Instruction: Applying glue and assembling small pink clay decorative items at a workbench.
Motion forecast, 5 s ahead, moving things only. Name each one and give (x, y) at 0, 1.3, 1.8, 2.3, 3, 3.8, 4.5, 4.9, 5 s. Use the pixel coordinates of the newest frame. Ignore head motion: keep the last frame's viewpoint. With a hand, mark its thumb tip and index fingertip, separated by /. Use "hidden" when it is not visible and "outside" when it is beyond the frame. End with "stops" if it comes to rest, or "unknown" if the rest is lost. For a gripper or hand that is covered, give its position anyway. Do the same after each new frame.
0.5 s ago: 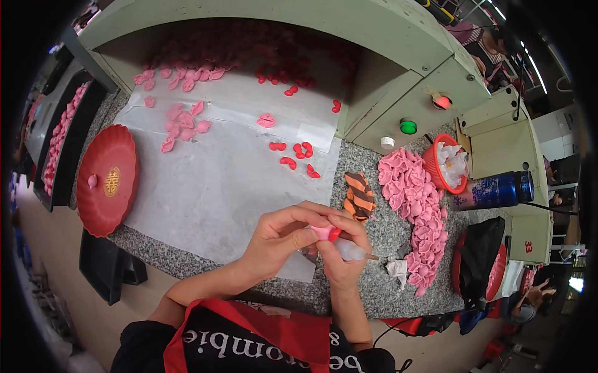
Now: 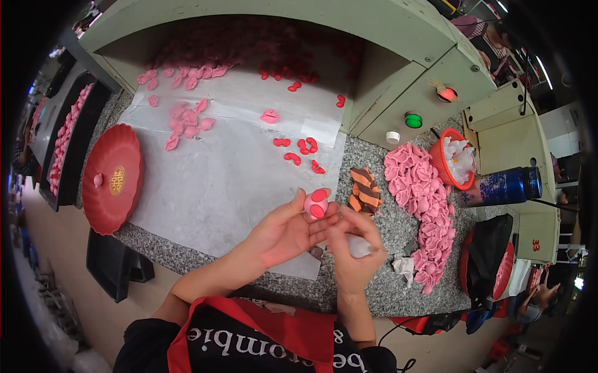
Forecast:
pink figurine with red feet: (318, 203) (323, 209) (324, 215) (324, 235) (321, 234) (319, 223) (332, 238) stops
small translucent glue bottle: (360, 246) (357, 245) (365, 245) (363, 241) (355, 241) (427, 233) (414, 248) (412, 261) (377, 261)
left hand: (300, 192)/(328, 194) (307, 203)/(330, 195) (311, 212)/(328, 203) (310, 208)/(328, 228) (313, 208)/(327, 227) (310, 215)/(330, 214) (324, 228)/(340, 228) (328, 228)/(340, 233) (325, 227)/(338, 234)
right hand: (334, 227)/(345, 208) (328, 227)/(341, 223) (335, 228)/(344, 221) (333, 243)/(332, 222) (326, 244)/(326, 230) (403, 218)/(406, 209) (406, 247)/(418, 245) (398, 248)/(402, 240) (361, 250)/(364, 241)

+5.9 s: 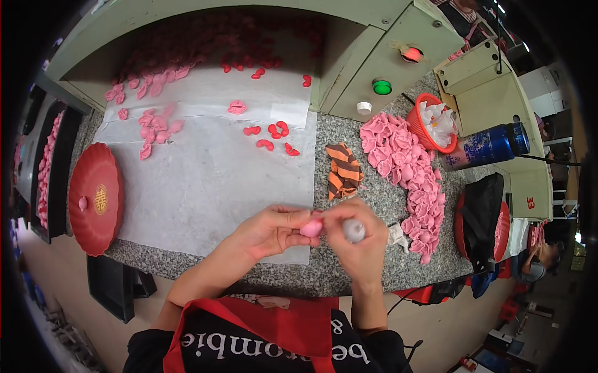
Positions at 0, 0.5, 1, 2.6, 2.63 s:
pink figurine with red feet: (311, 227) (311, 218) (307, 226) (336, 215) (341, 215)
small translucent glue bottle: (353, 230) (387, 213) (343, 234) (376, 263) (381, 264)
left hand: (305, 210)/(321, 221) (302, 203)/(318, 214) (300, 206)/(316, 217) (341, 227)/(346, 199) (346, 227)/(351, 198)
right hand: (342, 209)/(341, 204) (363, 200)/(363, 196) (327, 216)/(328, 211) (371, 256)/(376, 248) (376, 258)/(382, 249)

